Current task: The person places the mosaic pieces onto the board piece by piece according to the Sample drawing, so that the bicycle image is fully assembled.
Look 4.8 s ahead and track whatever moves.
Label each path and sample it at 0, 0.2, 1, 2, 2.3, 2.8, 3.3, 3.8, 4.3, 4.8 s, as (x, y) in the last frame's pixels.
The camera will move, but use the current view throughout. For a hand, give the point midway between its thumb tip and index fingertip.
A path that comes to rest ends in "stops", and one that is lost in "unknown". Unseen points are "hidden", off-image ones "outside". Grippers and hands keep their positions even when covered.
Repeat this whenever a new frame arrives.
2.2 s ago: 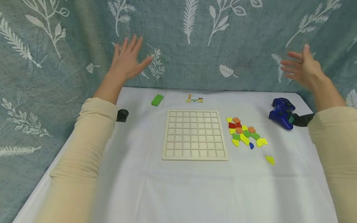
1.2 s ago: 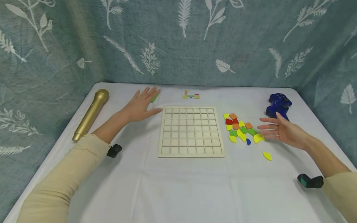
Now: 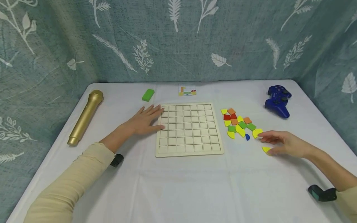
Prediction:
yellow quarter-circle tile: (267, 149) (267, 147) (267, 140) (250, 124) (239, 119) (221, 118) (204, 117) (192, 116) (185, 118) (183, 119)
right hand: (253, 143) (252, 143) (252, 137) (238, 124) (227, 119) (209, 115) (195, 115) (183, 115) (176, 117) (175, 117)

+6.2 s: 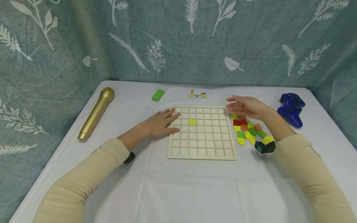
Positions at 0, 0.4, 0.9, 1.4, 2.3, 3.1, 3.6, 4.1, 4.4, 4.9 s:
orange square tile: (258, 127) (258, 127) (258, 127) (257, 123) (257, 122) (242, 118) (225, 119) (208, 118) (198, 119) (190, 121)
right hand: (221, 99) (236, 106) (244, 118) (244, 121) (243, 121) (233, 116) (217, 117) (200, 116) (192, 117) (182, 118)

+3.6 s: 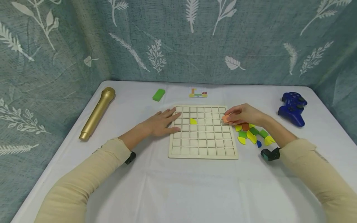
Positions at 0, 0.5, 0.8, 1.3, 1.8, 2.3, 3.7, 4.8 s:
orange square tile: (226, 118) (208, 117) (199, 119) (191, 120) (187, 121) stops
right hand: (218, 117) (201, 115) (192, 117) (183, 118) (183, 116) (181, 114) (224, 101) (230, 113)

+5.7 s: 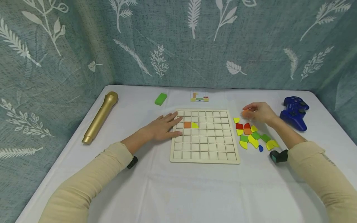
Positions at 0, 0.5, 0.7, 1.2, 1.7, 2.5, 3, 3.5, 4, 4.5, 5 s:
orange square tile: (245, 114) (232, 117) (225, 120) (207, 126) (192, 130) (188, 131) stops
right hand: (234, 112) (224, 115) (217, 118) (200, 124) (186, 127) (182, 128) (185, 124) (207, 113) (229, 113) (240, 115) (238, 118)

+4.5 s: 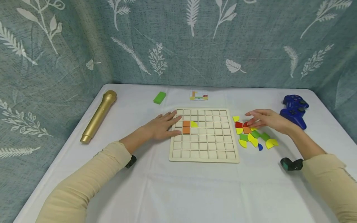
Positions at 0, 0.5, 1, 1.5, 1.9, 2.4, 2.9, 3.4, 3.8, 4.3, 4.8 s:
orange square tile: (247, 130) (247, 130) (247, 130) (246, 128) (246, 128) (246, 127) (244, 122) (233, 124) (221, 127) (209, 131) (199, 134)
right hand: (239, 114) (237, 117) (234, 126) (233, 125) (233, 125) (233, 125) (232, 120) (224, 122) (214, 125) (202, 129) (192, 131)

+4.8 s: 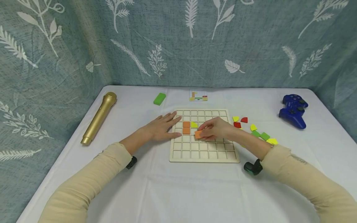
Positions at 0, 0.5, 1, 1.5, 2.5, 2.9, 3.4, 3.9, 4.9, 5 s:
orange square tile: (199, 134) (191, 136) (188, 137) stops
right hand: (192, 132) (185, 133) (181, 135) (181, 134) (192, 129) (211, 123) (230, 127) (236, 130) (229, 142) (229, 142)

